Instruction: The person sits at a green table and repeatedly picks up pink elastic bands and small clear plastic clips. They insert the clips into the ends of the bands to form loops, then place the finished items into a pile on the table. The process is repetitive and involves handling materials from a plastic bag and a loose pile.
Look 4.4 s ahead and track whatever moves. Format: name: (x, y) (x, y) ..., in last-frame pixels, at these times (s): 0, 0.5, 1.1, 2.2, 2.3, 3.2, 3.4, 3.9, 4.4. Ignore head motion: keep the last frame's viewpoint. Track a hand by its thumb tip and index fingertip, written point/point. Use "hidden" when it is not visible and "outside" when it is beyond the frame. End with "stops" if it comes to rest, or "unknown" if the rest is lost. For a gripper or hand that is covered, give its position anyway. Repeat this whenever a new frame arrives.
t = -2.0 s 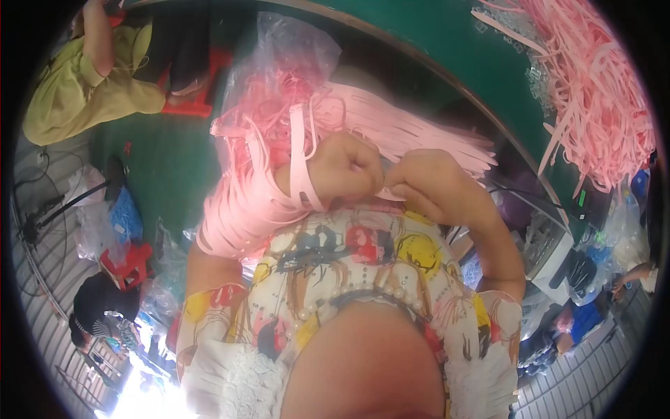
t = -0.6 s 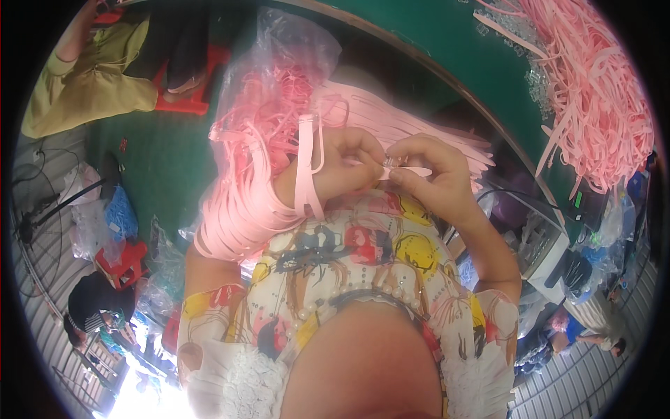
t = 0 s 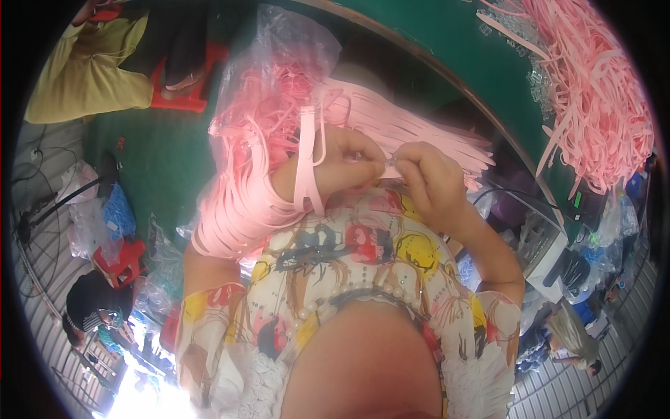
pink goggle frame with elastic strap: (390, 172) (389, 184) (389, 162) (387, 154) (386, 153) (389, 155) (370, 153) (382, 148) (378, 107)
small clear plastic clip: (389, 160) (389, 159) (387, 156) hidden hidden (378, 152) (370, 151) (370, 147) hidden
left hand: (377, 174)/(381, 171) (374, 176)/(378, 178) (383, 164)/(396, 147) (383, 160)/(380, 156) (378, 161)/(377, 155) (369, 157)/(371, 167) (362, 146)/(367, 160) (361, 142)/(365, 136) (319, 110)/(321, 90)
right hand: (401, 167)/(400, 155) (399, 178)/(392, 172) (402, 161)/(398, 163) (398, 160)/(399, 152) (401, 159)/(400, 153) (391, 160)/(391, 158) (380, 155)/(384, 151) (394, 156)/(379, 150) (409, 104)/(395, 118)

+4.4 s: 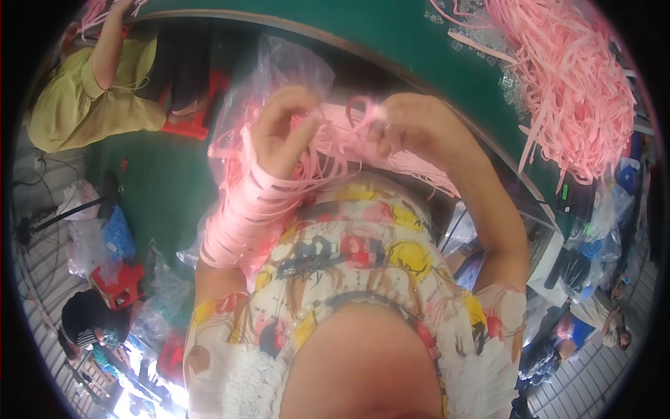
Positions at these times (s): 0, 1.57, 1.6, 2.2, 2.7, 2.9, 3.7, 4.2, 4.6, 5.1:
pink goggle frame with elastic strap: (365, 117) (545, 104) (541, 118) (407, 125) (377, 147) (375, 140) (389, 145) (390, 149) (391, 146) (434, 157)
bundle of pink strapped goggle frames: (249, 207) (273, 180) (273, 179) (254, 191) (256, 196) (257, 197) (263, 195) (266, 196) (268, 192) (273, 183)
left hand: (316, 124)/(317, 107) (351, 116)/(380, 119) (346, 112)/(374, 111) (325, 108)/(345, 105) (350, 118)/(372, 118) (346, 110)/(377, 113) (357, 123)/(384, 118) (377, 137)/(387, 120) (369, 124)/(381, 120) (404, 146)/(401, 160)

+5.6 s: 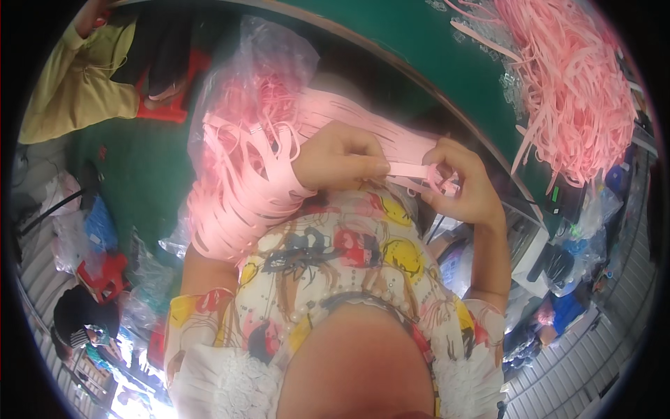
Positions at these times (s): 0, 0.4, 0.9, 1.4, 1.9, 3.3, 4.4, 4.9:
pink goggle frame with elastic strap: (424, 175) (399, 186) (392, 182) (400, 186) (406, 168) (437, 162) (424, 178) (411, 188)
bundle of pink strapped goggle frames: (246, 189) (242, 195) (241, 198) (220, 179) (268, 74) (251, 167) (252, 176) (242, 180)
small clear plastic clip: hidden hidden hidden hidden hidden (441, 138) (421, 172) (405, 191)
left hand: (383, 167)/(380, 173) (379, 183)/(372, 182) (370, 145)/(374, 165) (381, 165)/(380, 153) outside (433, 140)/(441, 132) (406, 178)/(424, 165) (403, 193)/(399, 195)
right hand: (427, 196)/(428, 170) (414, 201)/(413, 190) (422, 194)/(418, 198) (418, 198)/(418, 199) (417, 186)/(418, 183) (436, 179)/(441, 174) (431, 178)/(428, 179) (420, 186)/(419, 185)

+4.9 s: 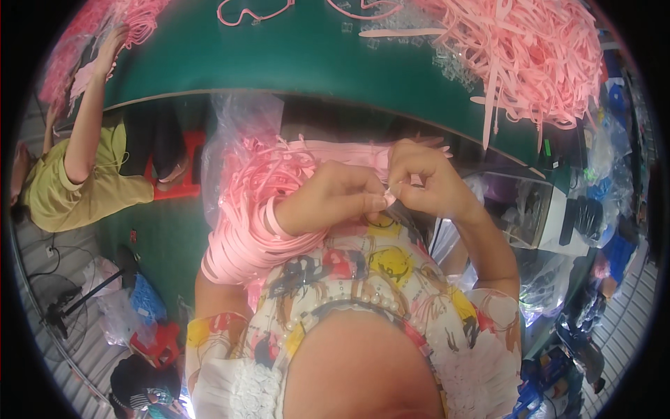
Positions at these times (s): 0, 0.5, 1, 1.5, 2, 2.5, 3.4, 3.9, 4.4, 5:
pink goggle frame with elastic strap: (390, 195) (387, 183) (390, 181) (381, 171) (363, 196) (364, 174) (213, 180) hidden hidden hidden
bundle of pink strapped goggle frames: (251, 225) (250, 229) (248, 231) (246, 232) (244, 230) (232, 234) (201, 250) (197, 220) (198, 198) (229, 193)
small clear plastic clip: (386, 199) (382, 187) (376, 181) (370, 169) hidden hidden hidden hidden hidden hidden
left hand: (382, 201)/(382, 205) (373, 187)/(374, 200) (371, 183)/(377, 192) (365, 177)/(365, 176) (351, 195)/(353, 205) (348, 177)/(355, 168) (239, 124)/(254, 105) (229, 92)/(232, 84) (207, 93)/(212, 89) (228, 136)/(236, 129)
right hand: (399, 191)/(398, 190) (396, 185)/(395, 180) (379, 196)/(377, 170) (378, 175)/(377, 165) (371, 211)/(364, 204) (364, 189)/(359, 178) (226, 207)/(209, 187) (241, 261)/(209, 173) (210, 209)/(197, 153) (227, 160)/(212, 143)

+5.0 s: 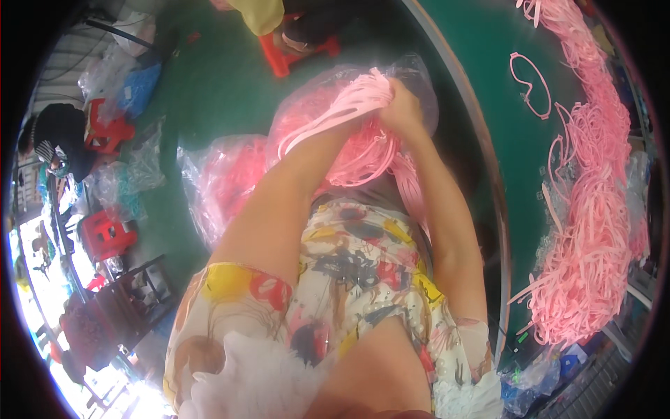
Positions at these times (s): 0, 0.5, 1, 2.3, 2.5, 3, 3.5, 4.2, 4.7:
bundle of pink strapped goggle frames: (354, 120) (350, 131) (389, 138) (361, 157) (368, 155) (339, 127) (340, 126) (340, 126) hidden
clear plastic bag of pink goggle frames: (340, 126) (340, 126) (340, 126) (341, 125) (341, 132) (345, 118) (347, 126) (351, 127) (376, 140)
left hand: (394, 87)/(400, 90) (378, 122)/(383, 121) (341, 147)/(333, 121) (304, 74)/(305, 73) (314, 79)/(312, 81) (277, 68)/(285, 70) (284, 80)/(291, 80) (295, 79)/(292, 75) (421, 97)/(431, 88)
right hand: (381, 101)/(387, 78) (368, 106)/(372, 90) (409, 123)/(412, 104) (373, 130)/(372, 114) (384, 127)/(385, 113) (350, 99)/(365, 82) (397, 115)/(403, 97) (434, 144)/(444, 135) (464, 217)/(468, 203)

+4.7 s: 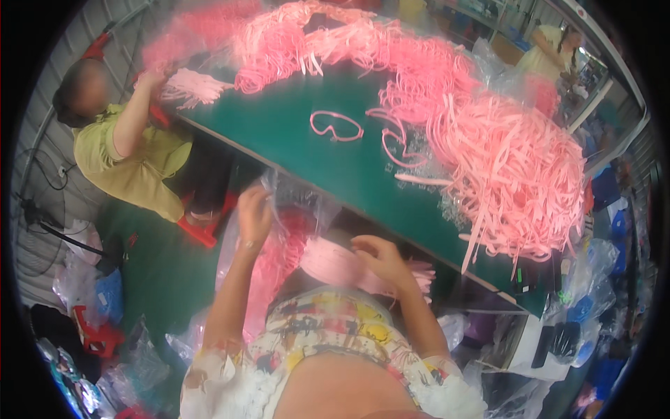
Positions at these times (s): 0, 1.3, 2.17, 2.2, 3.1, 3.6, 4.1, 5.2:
clear plastic bag of pink goggle frames: (274, 251) (263, 240) stops
pink goggle frame: (336, 126) (360, 122) (382, 157) (382, 158) (384, 168) (377, 196) (375, 212) (376, 244)
left hand: (268, 203)/(268, 192) (345, 143)/(346, 140) (372, 185)/(376, 179) (372, 186)/(376, 179) (375, 197)/(376, 190) (376, 224)/(370, 220) (376, 243)/(365, 242) (378, 271)/(367, 270)
right hand: (359, 254)/(355, 242) (382, 239)/(381, 226) (380, 187)/(383, 176) (380, 188)/(383, 177) (387, 200)/(387, 191) (378, 217)/(379, 210) (374, 233)/(378, 229) (381, 265)/(379, 258)

